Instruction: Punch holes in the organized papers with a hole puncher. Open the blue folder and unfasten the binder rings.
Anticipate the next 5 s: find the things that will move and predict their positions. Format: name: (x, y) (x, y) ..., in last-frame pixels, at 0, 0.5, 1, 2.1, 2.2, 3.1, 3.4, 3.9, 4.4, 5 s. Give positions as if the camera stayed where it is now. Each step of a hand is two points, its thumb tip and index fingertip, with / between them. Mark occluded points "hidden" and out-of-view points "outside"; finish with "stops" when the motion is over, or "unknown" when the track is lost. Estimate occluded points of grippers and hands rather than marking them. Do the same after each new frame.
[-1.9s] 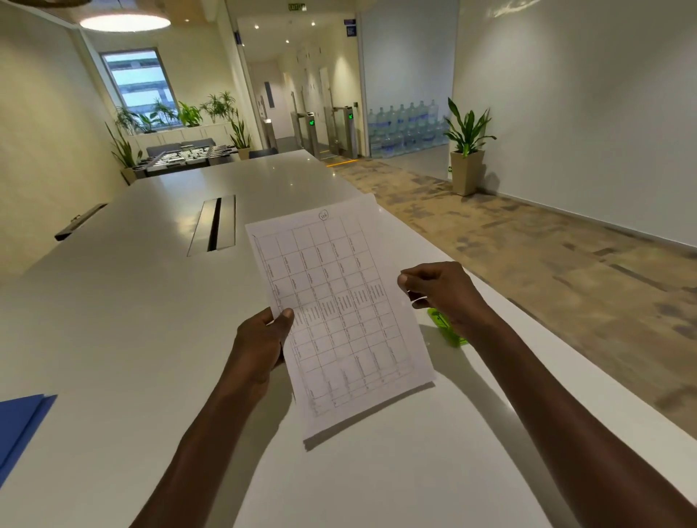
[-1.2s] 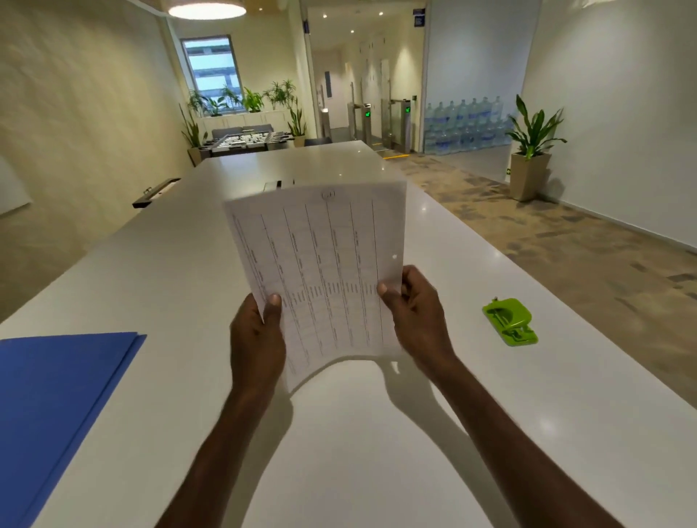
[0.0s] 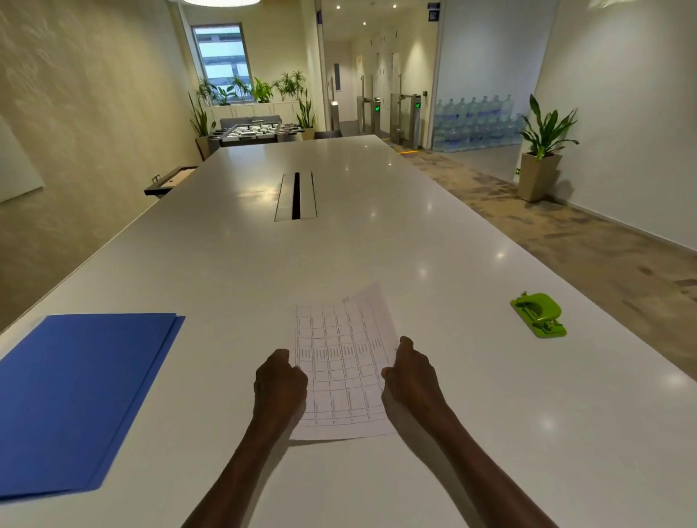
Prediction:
stack of printed papers: (344, 365) (337, 367) (292, 330) stops
blue ring binder folder: (74, 390) (74, 390) (74, 390) (74, 390) (74, 390) (74, 390) (69, 382) (0, 410) outside outside
right hand: (392, 367)/(398, 350) (381, 372)/(393, 360) (376, 362)/(397, 364) (152, 411)/(142, 387) (147, 420)/(135, 394) (142, 413)/(130, 405) (132, 416)/(131, 413) (136, 406)/(134, 401) (132, 403)/(141, 408) (124, 405)/(131, 411)

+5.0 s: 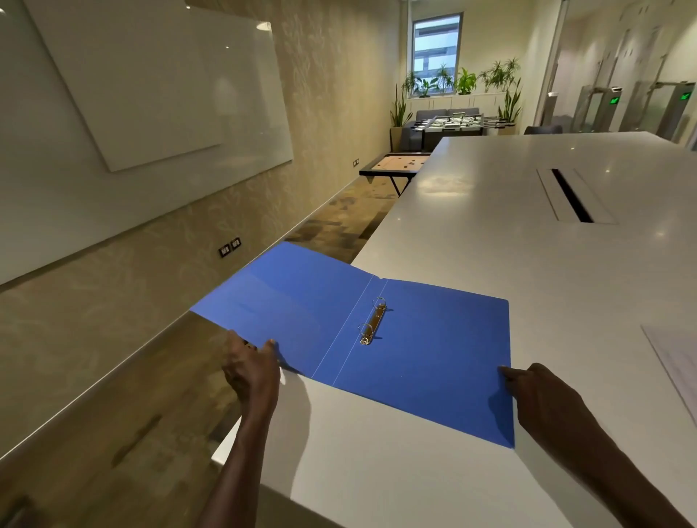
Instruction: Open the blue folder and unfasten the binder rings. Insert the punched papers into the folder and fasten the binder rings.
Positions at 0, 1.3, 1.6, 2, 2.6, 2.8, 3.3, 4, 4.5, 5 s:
stack of printed papers: (678, 363) (678, 363) (678, 363) (678, 363) (678, 363) (678, 363) (678, 363) (678, 363) (678, 363) outside
left hand: (274, 343)/(256, 339) (356, 330)/(361, 322) (360, 327)/(362, 323) (363, 325)/(364, 325) (361, 327)/(359, 326) (358, 327)/(358, 324) (374, 317)/(371, 311) (556, 365)/(559, 361) outside/(678, 369) outside
right hand: (522, 378)/(510, 384) (372, 328)/(372, 328) (369, 324)/(369, 333) (373, 321)/(369, 336) (375, 321)/(370, 336) (380, 317)/(377, 334) (421, 326)/(420, 338) (628, 364)/(623, 371) outside outside

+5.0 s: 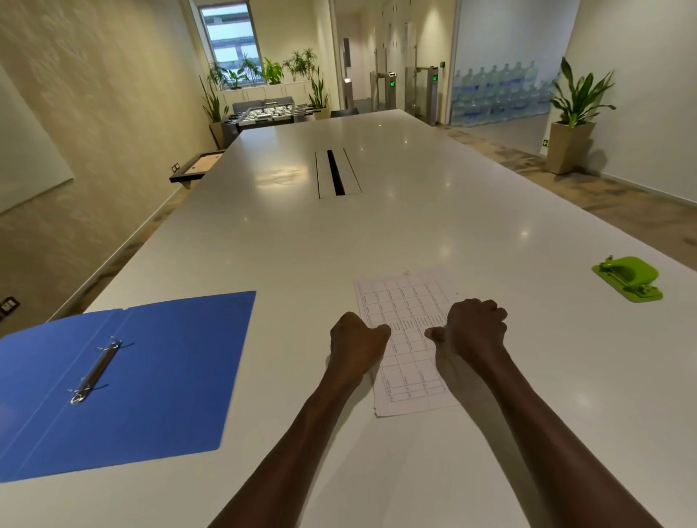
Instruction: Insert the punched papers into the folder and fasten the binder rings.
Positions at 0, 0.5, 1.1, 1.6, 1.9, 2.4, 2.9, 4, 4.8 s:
stack of printed papers: (414, 332) (419, 332) (410, 315) (400, 228) (391, 256) (403, 249) (398, 258) (398, 256) (404, 233)
left hand: (383, 325)/(365, 328) (383, 334)/(370, 337) (371, 305)/(336, 308) (361, 236)/(348, 232) (365, 288)/(353, 279) (344, 277)/(346, 271) (325, 249)/(313, 221) (328, 272)/(320, 266) (364, 222)/(307, 188)
right hand: (426, 328)/(463, 323) (424, 333)/(471, 314) (445, 301)/(456, 294) (439, 232)/(446, 213) (419, 286)/(426, 271) (429, 273)/(486, 231) (462, 239)/(467, 220) (452, 275)/(493, 244) (435, 237)/(438, 216)

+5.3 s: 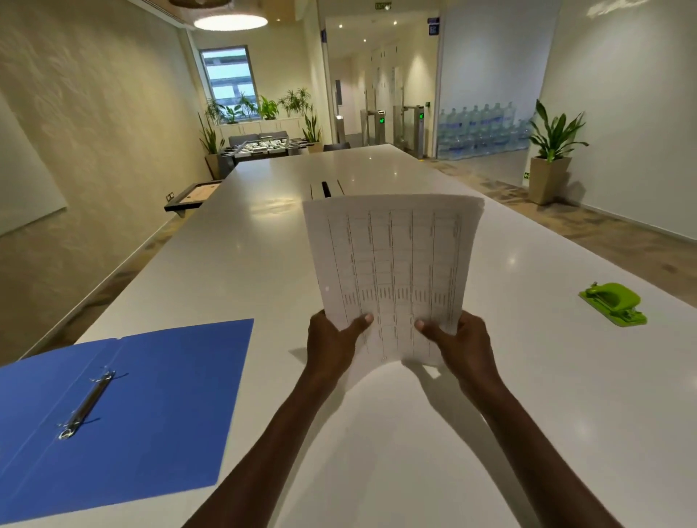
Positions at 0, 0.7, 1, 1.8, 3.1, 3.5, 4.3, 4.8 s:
stack of printed papers: (392, 288) (245, 320) (187, 339) (124, 369) (123, 380) (120, 387) (132, 394) (130, 398)
left hand: (370, 315)/(352, 300) (234, 344)/(235, 319) (161, 331)/(167, 339) (98, 353)/(92, 367) (102, 364)/(101, 366) (91, 387)/(84, 393) (98, 396)/(82, 406) (77, 392)/(64, 414)
right hand: (418, 321)/(423, 306) (291, 314)/(296, 301) (234, 333)/(241, 318) (159, 358)/(177, 342) (161, 359)/(177, 345) (168, 366)/(187, 352) (182, 376)/(197, 368) (148, 375)/(166, 366)

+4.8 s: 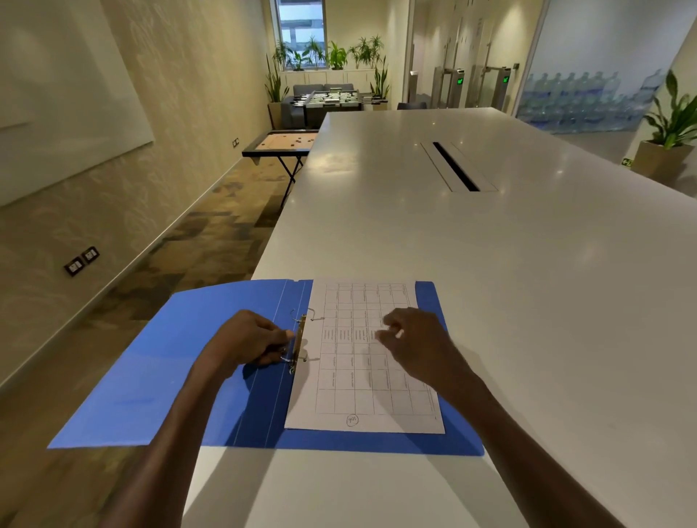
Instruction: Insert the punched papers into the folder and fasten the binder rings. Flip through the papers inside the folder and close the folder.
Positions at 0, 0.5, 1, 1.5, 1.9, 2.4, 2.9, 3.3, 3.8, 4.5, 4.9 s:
left hand: (291, 331)/(280, 350) (277, 353)/(285, 354) (283, 350)/(289, 352) (286, 351)/(290, 353) (304, 333)/(289, 321) (364, 360)/(340, 327) (354, 347)/(339, 327) (357, 354)/(341, 330) (362, 353)/(346, 334) (354, 339)/(345, 339) (349, 337)/(345, 340)
right hand: (378, 329)/(385, 321) (313, 348)/(308, 356) (305, 347)/(307, 358) (310, 347)/(309, 356) (344, 366)/(361, 345) (391, 343)/(423, 330) (407, 326)/(424, 324) (396, 338)/(417, 336) (391, 326)/(411, 325) (366, 328)/(382, 333) (377, 309)/(383, 317)

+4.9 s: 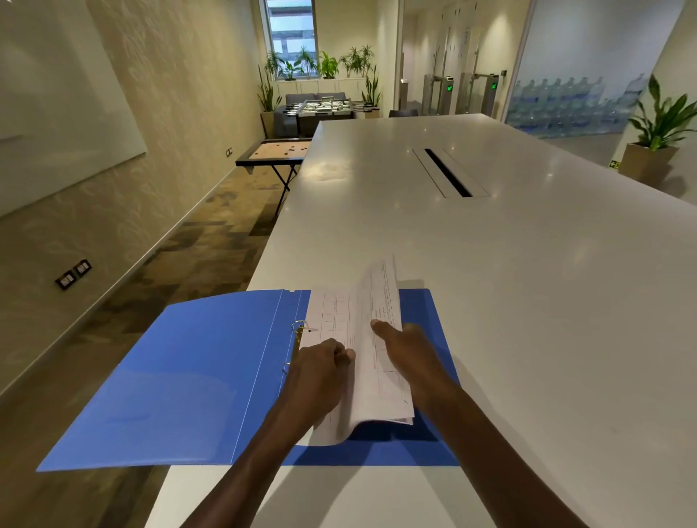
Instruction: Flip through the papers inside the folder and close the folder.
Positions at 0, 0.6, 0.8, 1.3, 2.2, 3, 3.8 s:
stack of printed papers: (359, 357) (355, 365) (356, 367) (359, 367) (361, 365) (349, 359) (300, 361)
left hand: (348, 348)/(343, 350) (354, 333)/(368, 347) (354, 336)/(363, 342) (363, 341)/(362, 339) (362, 334)/(362, 332) (341, 322)/(335, 329) (190, 314)/(180, 320)
right hand: (374, 318)/(381, 326) (365, 339)/(369, 319) (360, 343)/(369, 323) (366, 343)/(372, 327) (370, 341)/(373, 327) (391, 327)/(370, 339) (385, 329)/(365, 343)

